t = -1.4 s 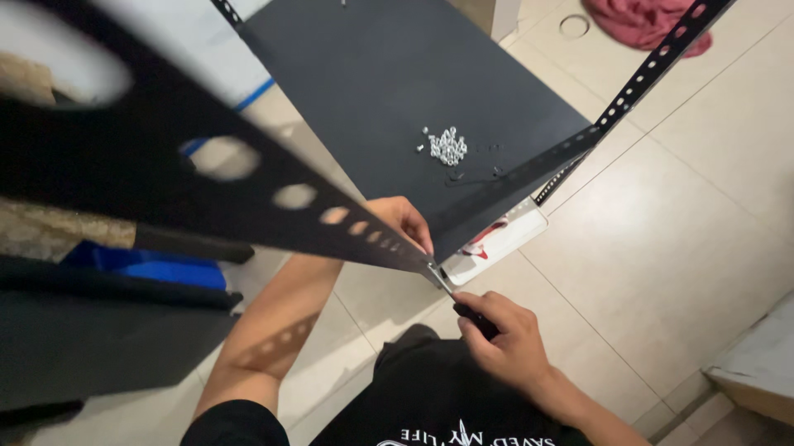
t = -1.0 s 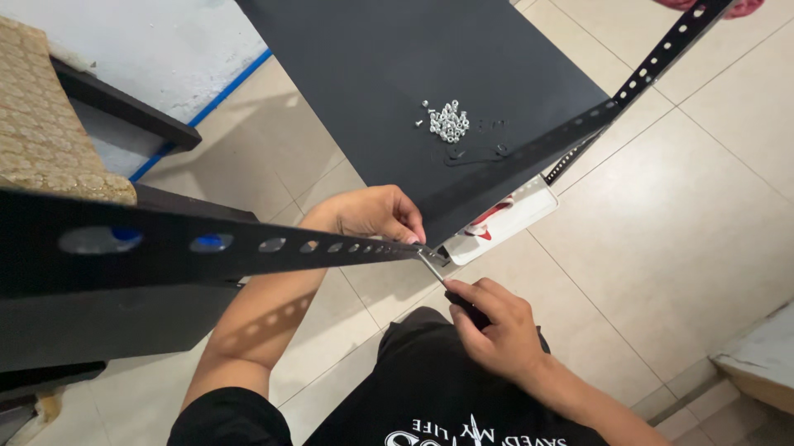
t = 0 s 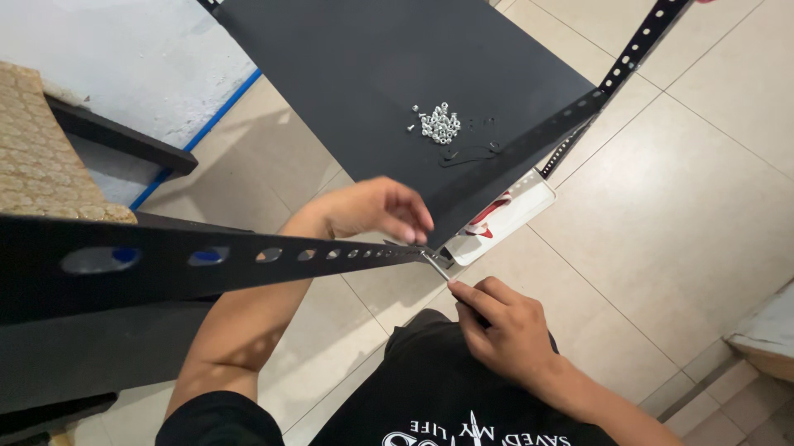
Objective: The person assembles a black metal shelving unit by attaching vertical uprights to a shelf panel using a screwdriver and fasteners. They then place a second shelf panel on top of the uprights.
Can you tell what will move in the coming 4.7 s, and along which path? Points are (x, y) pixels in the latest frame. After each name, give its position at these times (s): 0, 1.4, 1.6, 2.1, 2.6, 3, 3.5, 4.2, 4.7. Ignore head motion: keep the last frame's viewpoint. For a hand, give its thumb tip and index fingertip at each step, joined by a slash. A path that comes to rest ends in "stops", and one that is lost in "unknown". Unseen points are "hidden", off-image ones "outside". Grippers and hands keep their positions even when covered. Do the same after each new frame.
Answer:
black-handled screwdriver: (457, 290) (463, 288) (473, 298) (471, 292) (466, 285) (465, 288) (469, 304) (502, 272) (517, 289)
left hand: (412, 235)/(427, 227) (416, 266)/(416, 257) (420, 270)/(425, 248) (427, 268)/(422, 261) (397, 273)/(427, 238) (401, 268)/(427, 257) (378, 218)/(418, 222) (398, 134)/(399, 131) (357, 192)/(358, 184)
right hand: (460, 306)/(450, 286) (467, 292)/(456, 274) (476, 286)/(461, 273) (473, 299)/(462, 280) (466, 292)/(455, 272) (461, 283)/(449, 283) (466, 301)/(448, 293) (492, 278)/(488, 273) (496, 286)/(502, 285)

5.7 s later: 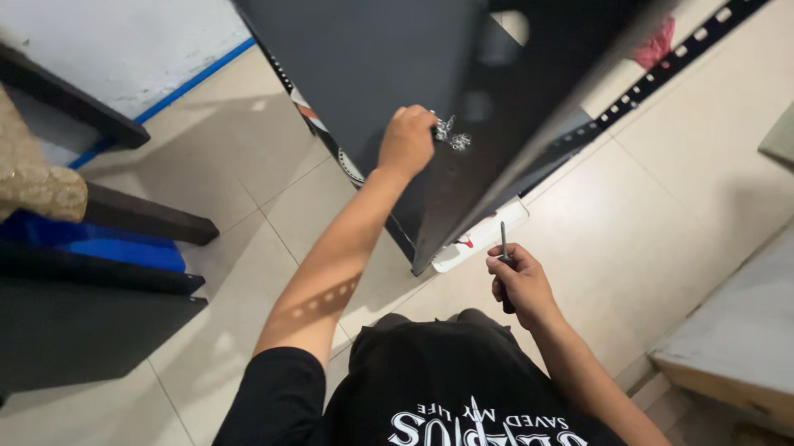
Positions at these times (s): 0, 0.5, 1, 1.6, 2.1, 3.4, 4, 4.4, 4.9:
black-handled screwdriver: (505, 264) (512, 254) (516, 240) (502, 249) (490, 266) (531, 156) (531, 179) (507, 206) (508, 215)
left hand: (426, 126)/(435, 123) (431, 126)/(431, 125) (422, 122)/(422, 120) (424, 129)/(426, 125) (420, 136)/(422, 136) (417, 145)/(414, 121) (415, 142)/(414, 119) (439, 152)/(433, 115) (460, 156)/(443, 113)
right hand: (491, 257)/(491, 253) (476, 246)/(483, 220) (462, 219)/(475, 203) (475, 227)/(474, 219) (476, 250)/(474, 251) (522, 160)/(533, 139) (517, 179)/(522, 171) (489, 203)/(515, 191) (487, 213)/(512, 188)

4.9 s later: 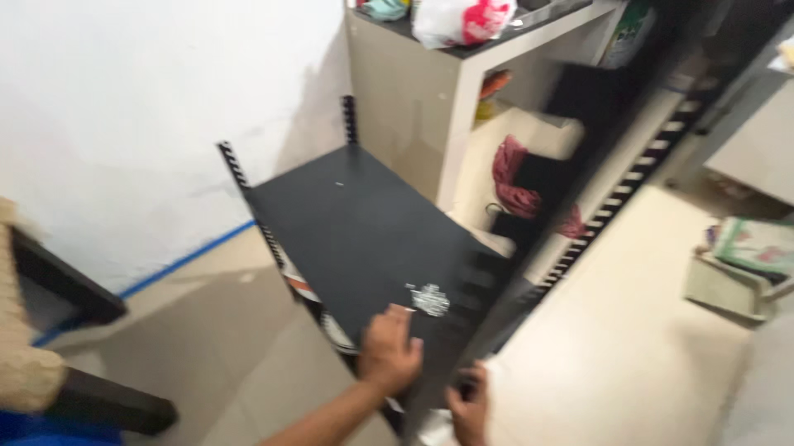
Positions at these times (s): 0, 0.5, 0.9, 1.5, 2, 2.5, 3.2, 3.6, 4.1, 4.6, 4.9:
black-handled screwdriver: (468, 388) outside outside outside outside outside outside outside outside outside outside
left hand: (420, 341)/(404, 306) (400, 364)/(387, 342) outside outside unknown
right hand: (449, 387)/(467, 361) (461, 426)/(454, 418) outside outside outside outside outside outside outside outside outside

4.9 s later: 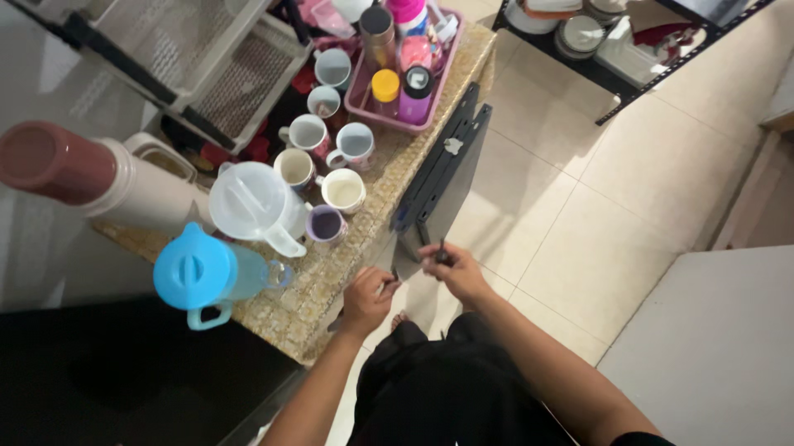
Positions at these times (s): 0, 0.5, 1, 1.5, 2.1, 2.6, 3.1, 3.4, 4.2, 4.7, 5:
black-handled screwdriver: (443, 256) (514, 291) (609, 192) (723, 98) outside outside outside outside outside outside outside
black slotted metal upright: (395, 278) (524, 278) (638, 127) (750, 7) outside outside outside outside outside outside outside
black slotted metal upright: (395, 278) (539, 278) (671, 120) outside outside outside outside outside outside outside outside
left hand: (396, 283)/(390, 281) (515, 256)/(509, 246) (608, 168)/(602, 141) (674, 75)/(677, 56) outside outside outside outside outside outside outside
right hand: (425, 266)/(420, 254) (486, 294)/(481, 284) (575, 185)/(577, 184) (677, 98)/(684, 90) outside outside outside outside outside outside outside

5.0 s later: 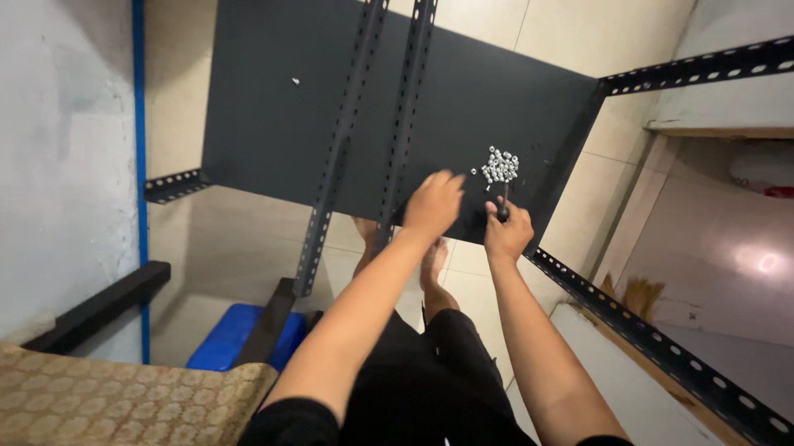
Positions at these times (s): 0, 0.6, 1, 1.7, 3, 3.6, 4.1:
black-handled screwdriver: (502, 211) (494, 195) (477, 215) (505, 229) (516, 213) (490, 220) (460, 240)
small silver bolt: (488, 187) (455, 201) (437, 208) hidden (362, 142) stops
small silver nut: (473, 171) (467, 183) (439, 203) hidden (370, 136) stops
small silver nut: hidden hidden hidden hidden (497, 136) (414, 178) (370, 194)
left hand: (458, 193)/(460, 177) (465, 180)/(464, 177) (431, 178)/(447, 186) (327, 115)/(333, 110) (490, 146)/(488, 149) (417, 179)/(412, 179) (377, 194)/(370, 186)
right hand: (489, 203)/(501, 198) (485, 190)/(493, 193) (461, 204)/(468, 205) (487, 220)/(491, 221) (503, 205)/(510, 206) (476, 215)/(483, 212) (446, 237)/(452, 232)

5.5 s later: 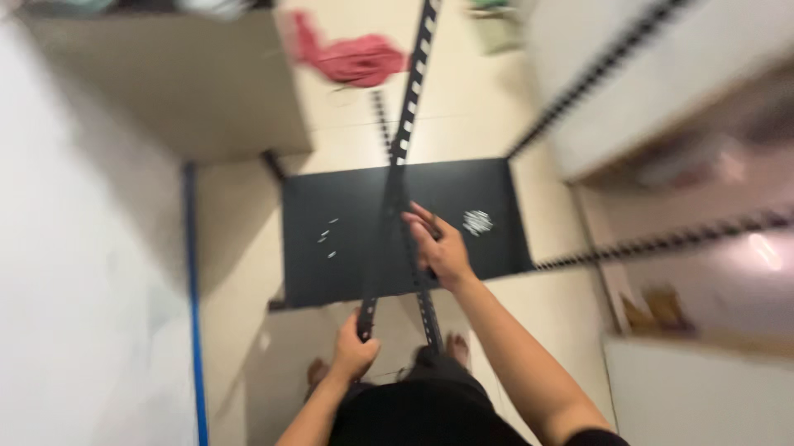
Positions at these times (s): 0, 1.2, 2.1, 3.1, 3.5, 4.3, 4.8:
black-handled screwdriver: (433, 233) (507, 262) (338, 77) (326, 88) (310, 97) (314, 193) (367, 198)
black slotted metal upright: (397, 167) (548, 169) outside (312, 32) (283, 71) (256, 100) (252, 95)
left hand: (373, 338)/(371, 320) (408, 298)/(422, 281) (310, 147)/(317, 142) (321, 142)/(338, 140) (294, 113)/(307, 129) stops
right hand: (419, 227)/(417, 209) (487, 234)/(560, 222) (324, 60)/(354, 54) (314, 69)/(342, 62) (297, 84)/(313, 83) (313, 190)/(326, 185) (368, 188)/(377, 185)

